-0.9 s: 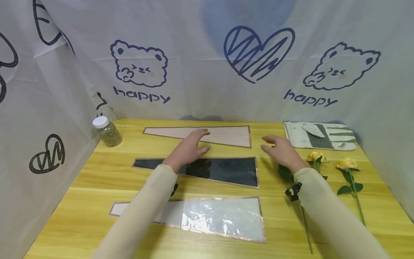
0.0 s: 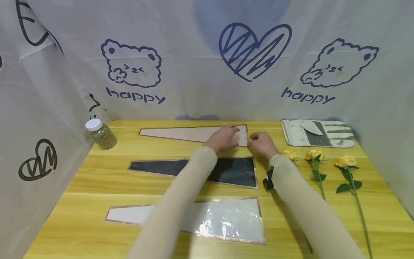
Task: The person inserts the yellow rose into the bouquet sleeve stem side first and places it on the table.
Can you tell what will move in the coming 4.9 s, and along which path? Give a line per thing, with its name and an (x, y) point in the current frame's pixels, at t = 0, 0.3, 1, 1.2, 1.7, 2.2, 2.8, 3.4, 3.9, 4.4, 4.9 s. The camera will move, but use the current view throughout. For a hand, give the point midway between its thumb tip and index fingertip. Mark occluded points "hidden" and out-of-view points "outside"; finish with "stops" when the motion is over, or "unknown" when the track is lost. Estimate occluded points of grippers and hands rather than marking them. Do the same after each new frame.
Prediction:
yellow rose: (290, 156) (290, 156) (290, 156) (290, 156) (290, 156) (290, 156) (290, 156) (290, 156) (290, 156) (290, 156) (295, 189)
left hand: (236, 137) (242, 138) (245, 134) (242, 135) (239, 134) (237, 135) (238, 138) stops
right hand: (245, 139) (246, 137) (245, 136) (246, 137) (251, 138) (252, 140) (249, 144) (248, 143) (268, 147) (291, 191) (291, 197)

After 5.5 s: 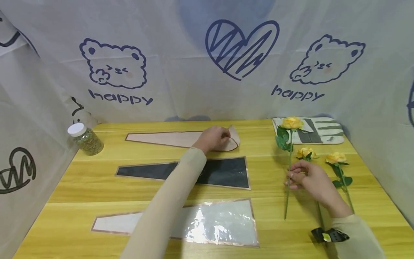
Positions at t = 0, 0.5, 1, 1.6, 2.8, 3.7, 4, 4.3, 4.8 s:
pink bouquet sleeve: (187, 139) (187, 139) (188, 139) (189, 139) (190, 146) stops
yellow rose: (290, 158) (291, 130) (290, 113) (280, 110) (269, 122) (263, 128) stops
left hand: (227, 139) (228, 138) (230, 139) (230, 140) (237, 137) stops
right hand: (283, 170) (278, 144) (274, 126) (262, 119) (253, 126) (257, 126) (254, 127) (256, 125) (257, 124)

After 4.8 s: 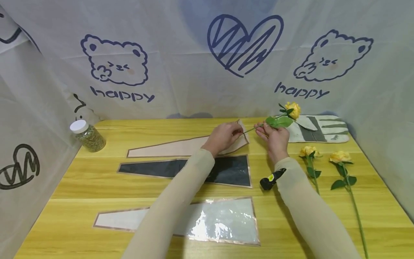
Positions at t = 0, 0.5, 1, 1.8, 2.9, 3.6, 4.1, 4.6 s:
yellow rose: (263, 124) (262, 124) (259, 125) (255, 126) (250, 127) stops

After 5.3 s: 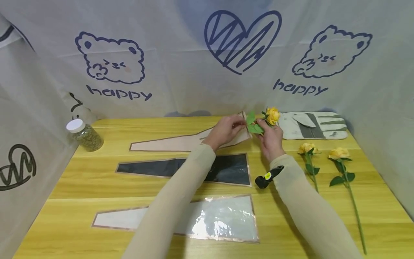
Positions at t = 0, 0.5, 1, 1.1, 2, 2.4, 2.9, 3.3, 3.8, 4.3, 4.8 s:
yellow rose: (247, 123) (245, 123) (244, 122) (244, 122) (237, 132) (235, 136) (235, 136) (235, 137) (233, 140) (207, 133) (207, 132)
right hand: (255, 119) (260, 116) (257, 116) (257, 116) (250, 124) (247, 128) (246, 130) (247, 131) (242, 134) stops

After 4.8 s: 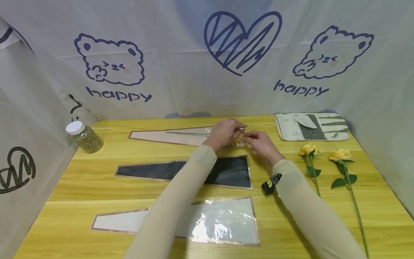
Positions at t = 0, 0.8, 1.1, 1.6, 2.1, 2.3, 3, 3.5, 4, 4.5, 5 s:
black bouquet sleeve: (177, 169) (177, 169) (177, 169) (177, 169) (177, 169) (177, 169) (191, 170) stops
left hand: (241, 129) (239, 133) (235, 132) (228, 137) (230, 164) (237, 168) (243, 172) (244, 171) (245, 168) (242, 169) (242, 171)
right hand: (241, 135) (245, 136) (246, 135) (248, 147) (247, 162) (247, 165) (246, 168) (244, 170) (246, 172) (248, 172) (251, 170)

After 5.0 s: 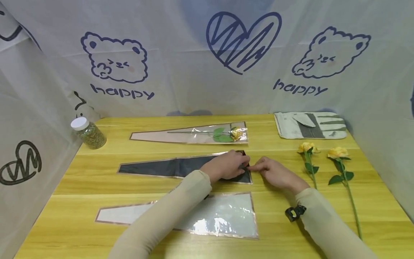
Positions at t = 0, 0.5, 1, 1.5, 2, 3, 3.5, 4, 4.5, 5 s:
black bouquet sleeve: (191, 166) (192, 166) (189, 164) (192, 162) (192, 162) (187, 161) (185, 162) (185, 162) (185, 164) (181, 163)
left hand: (242, 168) (240, 166) (239, 160) (239, 161) (239, 163) (235, 158) stops
right hand: (250, 167) (251, 167) (252, 167) (252, 168) (252, 167) (250, 166) (280, 153) (313, 172) (306, 187) (308, 187)

